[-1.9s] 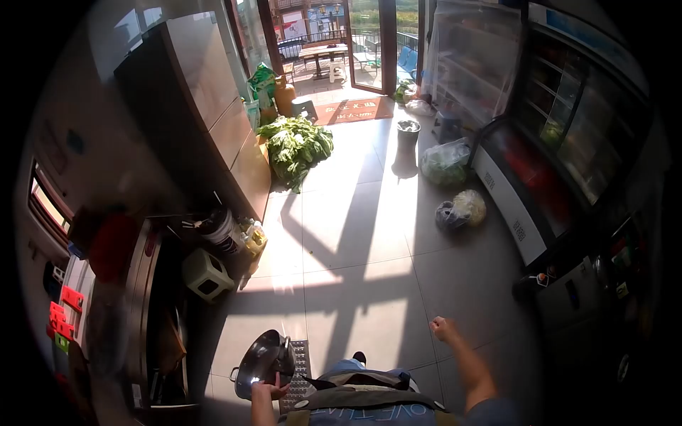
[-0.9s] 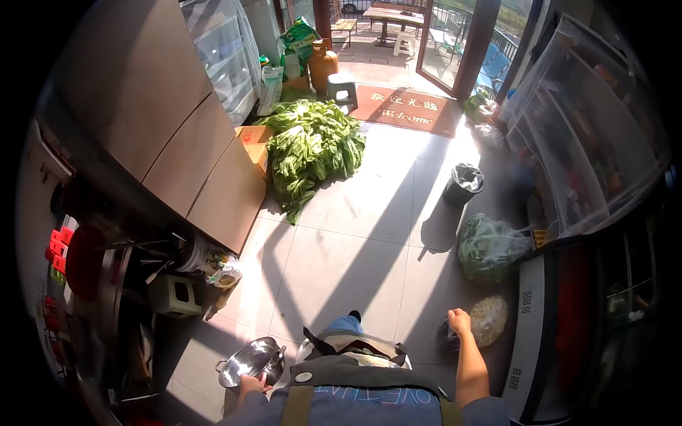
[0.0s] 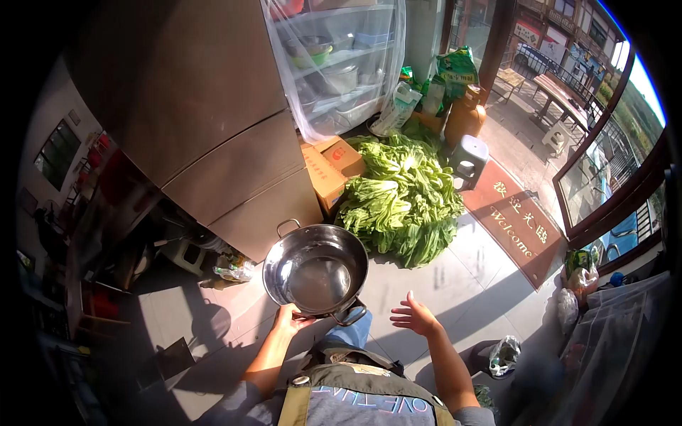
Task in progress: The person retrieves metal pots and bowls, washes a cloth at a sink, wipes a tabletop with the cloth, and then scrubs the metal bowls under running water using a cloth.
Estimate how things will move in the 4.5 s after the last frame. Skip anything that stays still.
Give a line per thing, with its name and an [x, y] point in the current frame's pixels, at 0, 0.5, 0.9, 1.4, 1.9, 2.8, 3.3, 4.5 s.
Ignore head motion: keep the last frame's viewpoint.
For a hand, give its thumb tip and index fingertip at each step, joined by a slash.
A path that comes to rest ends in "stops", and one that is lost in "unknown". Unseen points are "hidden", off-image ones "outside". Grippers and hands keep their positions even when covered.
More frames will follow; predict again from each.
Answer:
two-handled steel pot: [315, 269] [394, 164] [402, 123] [387, 155] [317, 96] [344, 92] [336, 97] [296, 92]
white mesh shelf curtain: [336, 62] [336, 62] [336, 62] [336, 62] [336, 49] [357, 76] [342, 83] [340, 71]
steel basin with nested pot: hidden [297, 100] [297, 100] [297, 100] [297, 100] [299, 98] [303, 94] [326, 83]
left hand: [298, 309]/[303, 307] [363, 209]/[364, 210] [374, 133]/[367, 148] [301, 92]/[282, 98] [357, 65]/[361, 67] [294, 101]/[292, 107] [301, 98]/[302, 101] [327, 90]/[327, 91]
right hand: [414, 294]/[405, 303] [410, 212]/[402, 220] [419, 170]/[419, 171] [399, 182]/[399, 186] [338, 124]/[339, 125] [365, 109]/[364, 109] [357, 114]/[356, 115] [310, 107]/[311, 109]

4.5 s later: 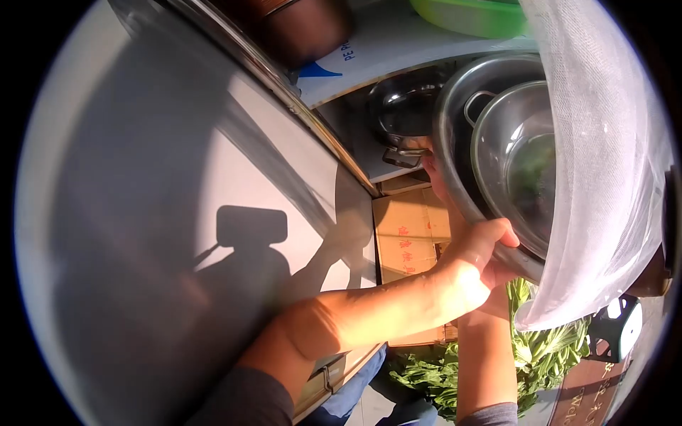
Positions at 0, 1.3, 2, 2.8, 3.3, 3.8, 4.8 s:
two-handled steel pot: [410, 110] [415, 126] hidden hidden hidden hidden hidden
steel basin with nested pot: [522, 165] [407, 96] hidden hidden hidden hidden hidden
left hand: [511, 233]/[507, 236] [489, 249]/[477, 250] outside outside outside outside outside
right hand: [444, 160]/[447, 160] [564, 364]/[557, 352] outside outside [191, 386]/[192, 378] [185, 411]/[184, 406] outside

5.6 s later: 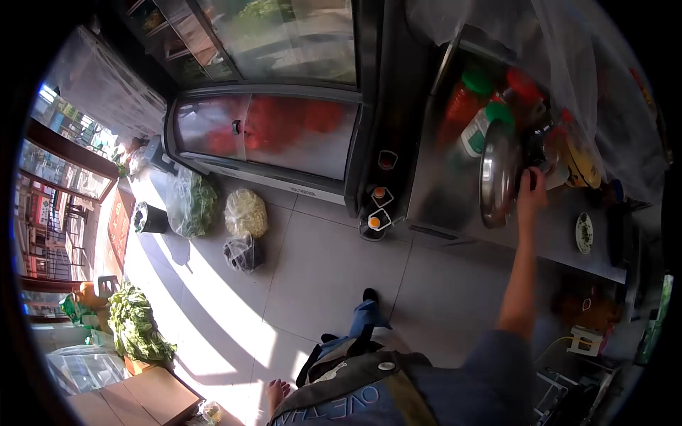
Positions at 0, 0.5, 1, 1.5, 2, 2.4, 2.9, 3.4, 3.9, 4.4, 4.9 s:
round steel pot lid: [499, 174] [263, 290] [193, 386] [136, 362] [100, 293] [92, 229] [68, 245] [64, 248] [64, 280] [63, 304] [74, 333]
left hand: [277, 378]/[278, 378] [242, 388]/[253, 380] outside/[201, 418] [142, 384]/[143, 381] [93, 329]/[96, 325] [92, 302]/[95, 302] [93, 304]/[96, 305] [84, 289]/[86, 290] [86, 293]/[88, 294] [84, 303]/[87, 303] [82, 323]/[84, 325]
right hand: [526, 172]/[531, 166] [264, 284]/[256, 288] [171, 378]/[178, 384] [118, 347]/[127, 350] [97, 292]/[98, 294] [91, 238]/[92, 240] [69, 246]/[69, 246] [64, 246]/[64, 246] [62, 273]/[62, 273] [60, 297]/[61, 297] [71, 329]/[72, 328]

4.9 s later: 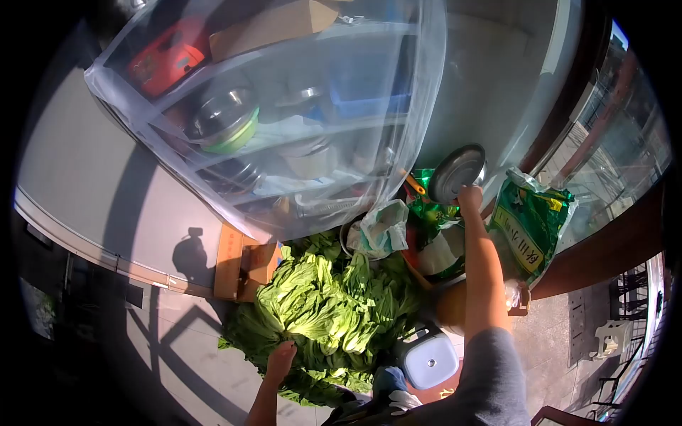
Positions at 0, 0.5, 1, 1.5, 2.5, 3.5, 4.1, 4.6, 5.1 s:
white mesh shelf curtain: [282, 115] [268, 122] [267, 119] [204, 131] [271, 128] [271, 128] hidden hidden hidden
round steel pot lid: [457, 175] [377, 159] [364, 196] [372, 75] hidden hidden hidden hidden hidden
left hand: [295, 351]/[294, 346] [326, 177]/[300, 166] [319, 125]/[314, 126] [161, 135]/[153, 128] outside outside outside [116, 388]/[116, 390] [115, 381]/[115, 380]
right hand: [462, 187]/[468, 189] [397, 169]/[404, 165] [398, 202]/[397, 198] [382, 82]/[382, 88] [298, 401]/[296, 398] outside [147, 377]/[148, 372] [133, 345]/[136, 344] [104, 324]/[105, 324]

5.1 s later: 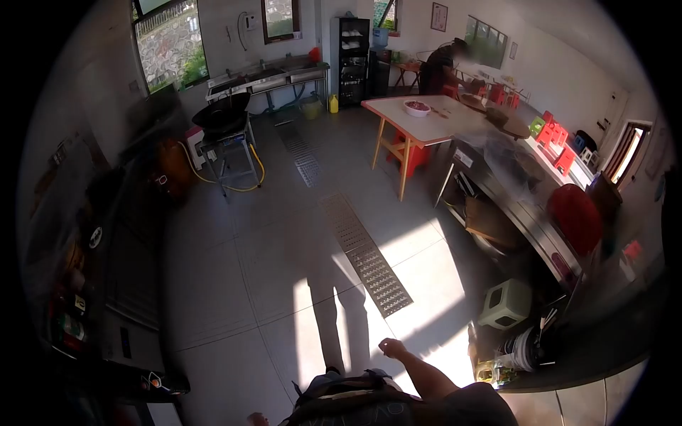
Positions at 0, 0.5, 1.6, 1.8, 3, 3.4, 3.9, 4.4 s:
left hand: [254, 411]/[259, 413] [265, 229]/[264, 235] [279, 133]/[275, 137] [272, 141]/[272, 146] [258, 69]/[259, 72] [262, 75]/[263, 79] stops
right hand: [382, 352]/[382, 349] [410, 271]/[411, 277] [347, 117]/[350, 119] [316, 86]/[317, 86] [274, 75]/[273, 77] [269, 83]/[271, 81] [261, 73]/[262, 74] [261, 71]/[261, 70]

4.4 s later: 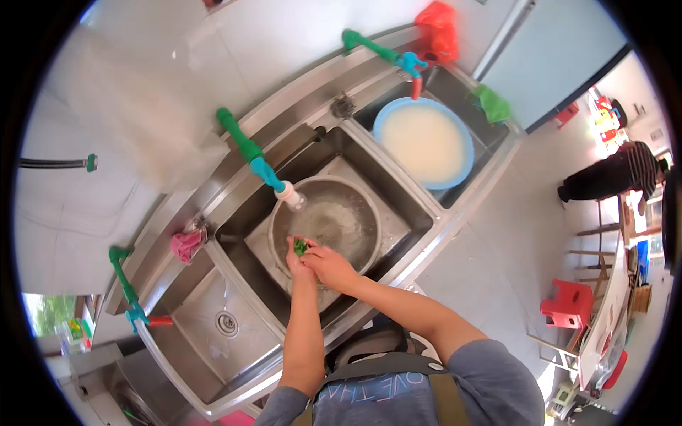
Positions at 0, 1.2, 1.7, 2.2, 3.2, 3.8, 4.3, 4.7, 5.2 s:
green cleaning cloth: [300, 248] [490, 303] [583, 342] [604, 310] [629, 279] [633, 253] [635, 249] [633, 236] [615, 277]
left hand: [290, 241]/[299, 236] [492, 283]/[500, 277] [573, 329]/[571, 332] [602, 299]/[601, 298] [620, 274]/[618, 271] [632, 260]/[632, 258] [632, 255]/[633, 253] [630, 240]/[631, 238] [618, 281]/[618, 284]
right hand: [311, 268]/[304, 253] [497, 292]/[478, 290] [584, 345]/[583, 339] [601, 316]/[600, 311] [630, 285]/[631, 283] [639, 265]/[637, 268] [645, 268]/[644, 270] [630, 278]/[627, 280] [616, 299]/[613, 307]

